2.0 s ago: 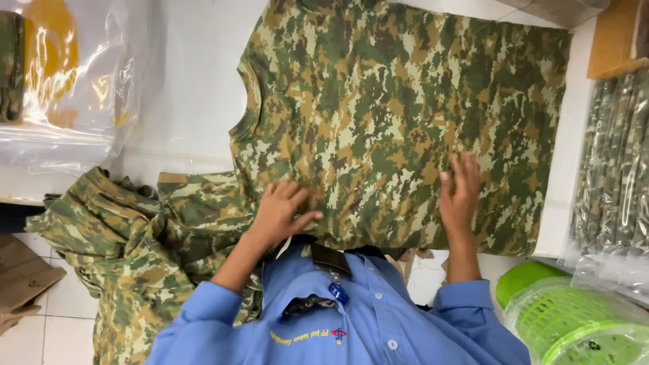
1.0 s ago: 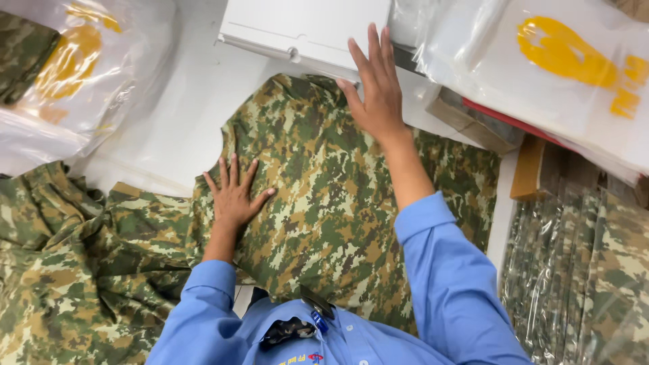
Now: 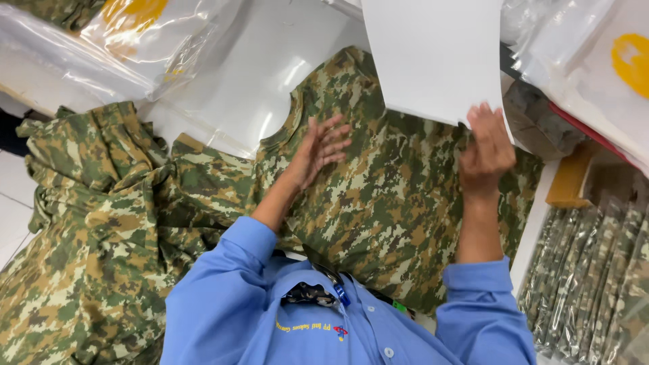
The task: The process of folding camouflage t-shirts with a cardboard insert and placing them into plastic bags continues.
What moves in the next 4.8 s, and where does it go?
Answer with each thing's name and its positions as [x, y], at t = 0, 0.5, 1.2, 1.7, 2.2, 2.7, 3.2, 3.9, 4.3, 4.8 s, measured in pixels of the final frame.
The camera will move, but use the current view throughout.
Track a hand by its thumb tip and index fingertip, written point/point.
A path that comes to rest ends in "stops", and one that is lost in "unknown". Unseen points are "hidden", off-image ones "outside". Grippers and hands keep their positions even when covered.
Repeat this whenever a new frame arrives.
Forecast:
camouflage t-shirt: [390, 193] [390, 193] [390, 193] [390, 193] [390, 193] [390, 193] [390, 193] [399, 221] [414, 207] [419, 186]
white cardboard insert: [436, 56] outside [372, 155] [368, 177] [355, 165] [348, 168] [342, 162] [326, 141] stops
left hand: [311, 126]/[343, 123] [343, 168]/[352, 160] [265, 152]/[304, 154] [323, 202]/[319, 194] [271, 186]/[252, 162] [242, 185]/[244, 174] [239, 185]/[249, 173] [272, 269]/[265, 265] [294, 188]/[293, 200] [285, 177]/[269, 159]
right hand: [478, 133]/[468, 116] [452, 42]/[449, 35] [466, 197]/[464, 196] [442, 221]/[443, 212] [412, 197]/[427, 188] [404, 197]/[420, 192] [389, 195]/[410, 188] [462, 335]/[462, 339] [515, 307]/[516, 305] [387, 207]/[423, 195]

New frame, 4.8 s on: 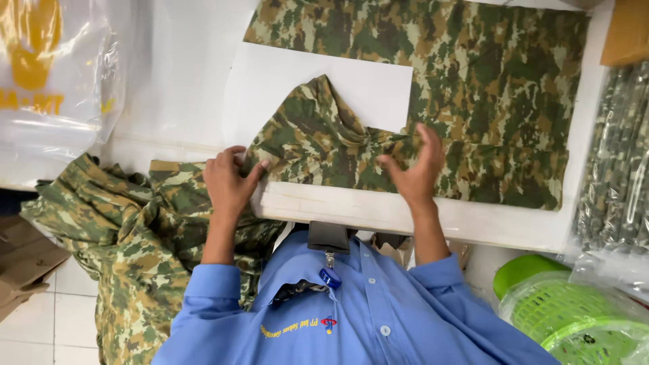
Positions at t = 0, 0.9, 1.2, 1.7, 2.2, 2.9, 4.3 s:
camouflage t-shirt: [426, 112] [424, 108] [424, 112] [414, 127] [393, 139] [403, 135] [390, 141]
left hand: [267, 170]/[242, 158] [278, 64]/[257, 61] outside [276, 86]/[269, 79] [325, 74]/[304, 54] [270, 146]/[261, 149] [267, 121]/[261, 120]
right hand: [390, 160]/[428, 131] [560, 97]/[579, 78] [568, 33]/outside [590, 129]/[587, 126] [548, 102]/[569, 85] [271, 141]/[278, 115] outside

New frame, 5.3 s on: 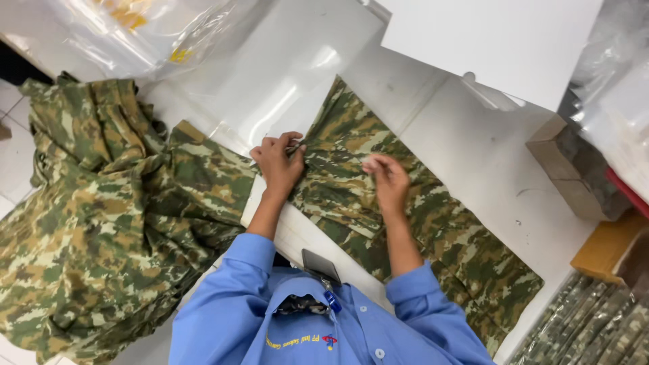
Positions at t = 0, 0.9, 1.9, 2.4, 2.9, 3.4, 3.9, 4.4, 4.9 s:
camouflage t-shirt: [411, 218] [366, 200] [385, 216] [355, 185] [340, 176] [366, 208] [382, 201] [451, 196] [442, 220]
white cardboard insert: [292, 122] [292, 122] [292, 122] [331, 127] [367, 131] [400, 135] [383, 177] [365, 220] [387, 279]
small clear plastic clip: [369, 163] [305, 143] [297, 143] [297, 143] hidden hidden hidden hidden hidden
left hand: [303, 156]/[300, 146] [299, 150]/[288, 156] [371, 235]/[368, 197] [258, 185]/[263, 170] [272, 148]/[271, 144] [363, 123]/[352, 124] [366, 122]/[356, 118] [375, 277]/[373, 270] [363, 232]/[363, 229]
right hand: [378, 167]/[378, 163] [305, 138]/[300, 140] [497, 309]/[505, 322] [408, 200]/[450, 163] [391, 173]/[400, 164] [444, 174]/[447, 177] [456, 151]/[457, 155] [365, 170]/[400, 146] [455, 233]/[459, 216]

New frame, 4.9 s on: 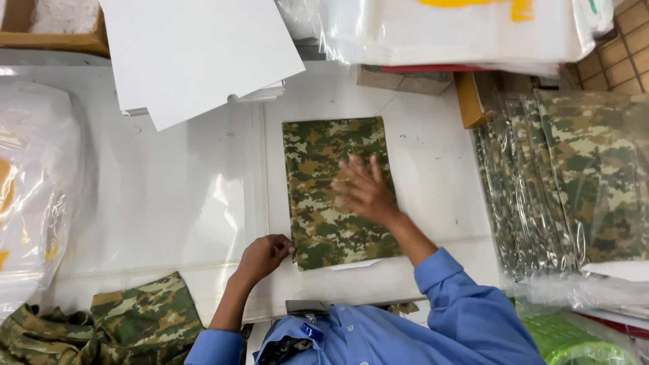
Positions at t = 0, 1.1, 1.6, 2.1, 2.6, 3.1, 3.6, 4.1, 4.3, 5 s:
camouflage t-shirt: [340, 193] [346, 197] [346, 197] [346, 197] [346, 197] [346, 197] [346, 197] [346, 197] [346, 197] [323, 214]
clear plastic bag with yellow logo: [451, 20] outside [311, 102] [275, 213] [322, 192] [335, 171] [355, 161] [333, 100] [336, 108] [325, 115]
left hand: [292, 253]/[292, 250] [395, 49]/[383, 21] [255, 128]/[244, 135] [292, 215]/[275, 213] [350, 205]/[346, 199] [318, 217]/[328, 195] [294, 191]/[301, 189] [294, 127]/[297, 111] [293, 136]/[288, 112] [276, 173]/[250, 148]
right hand: [342, 197]/[332, 184] outside [307, 185]/[309, 155] [288, 205]/[270, 195] [383, 216]/[371, 212] [417, 190]/[402, 176] [427, 193]/[426, 178] [390, 113]/[393, 112] [392, 129]/[394, 129] [367, 197]/[368, 197]

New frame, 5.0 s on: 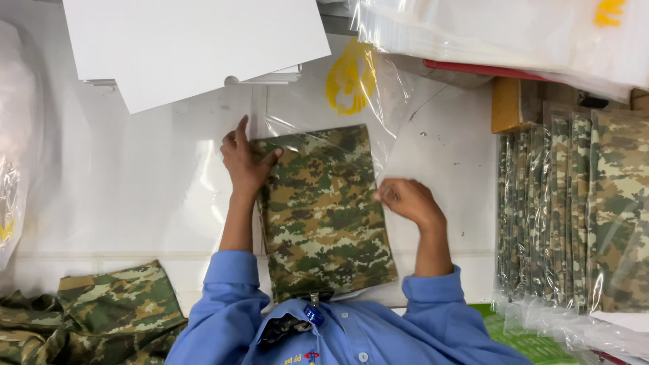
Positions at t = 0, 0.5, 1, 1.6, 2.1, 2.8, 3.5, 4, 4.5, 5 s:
camouflage t-shirt: [324, 211] [317, 208] [342, 213] [346, 220] [346, 220] [346, 220] [290, 221] [294, 219] [327, 205] outside
clear plastic bag with yellow logo: [340, 91] [337, 87] [348, 91] [342, 101] [328, 110] [295, 153] [291, 202] [298, 211] [326, 201] outside
left hand: [277, 159]/[249, 127] [258, 148]/[260, 145] [289, 154]/[283, 159] [293, 175]/[289, 176] [290, 190]/[264, 179] [256, 256]/[245, 230] [270, 328]/[263, 308] [266, 337]/[266, 315] [293, 261]/[288, 248] outside/[631, 211]
right hand: [378, 204]/[380, 203] [267, 137]/[261, 131] [282, 151]/[277, 151] [361, 153]/[365, 146] [398, 155]/[400, 154] [363, 235]/[360, 232] [371, 288]/[369, 284] [375, 305]/[372, 302] [400, 269]/[421, 254] outside

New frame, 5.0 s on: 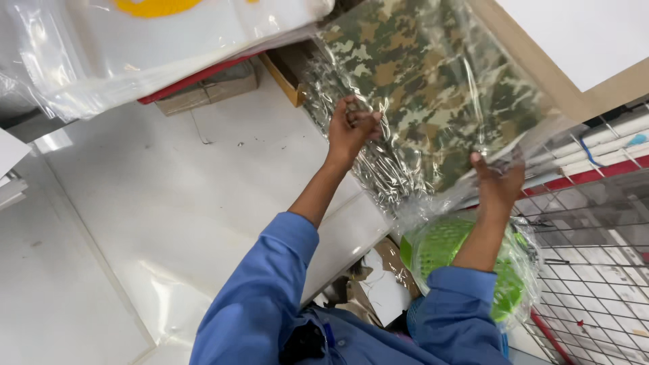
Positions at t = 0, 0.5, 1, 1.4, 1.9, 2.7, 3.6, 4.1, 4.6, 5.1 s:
camouflage t-shirt: [436, 91] [385, 129] stops
clear plastic bag with yellow logo: [441, 101] [393, 134] stops
camouflage t-shirt: outside outside outside outside outside outside [193, 282] [251, 285] [368, 186] [276, 201]
left hand: [376, 122]/[359, 107] [309, 182]/[305, 179] outside outside outside unknown
right hand: [476, 162]/[523, 158] [495, 192]/[532, 188] outside outside outside outside/[222, 358] [245, 257]/[260, 250] [450, 266]/[453, 257] [594, 350]/[591, 351] outside/[278, 346]

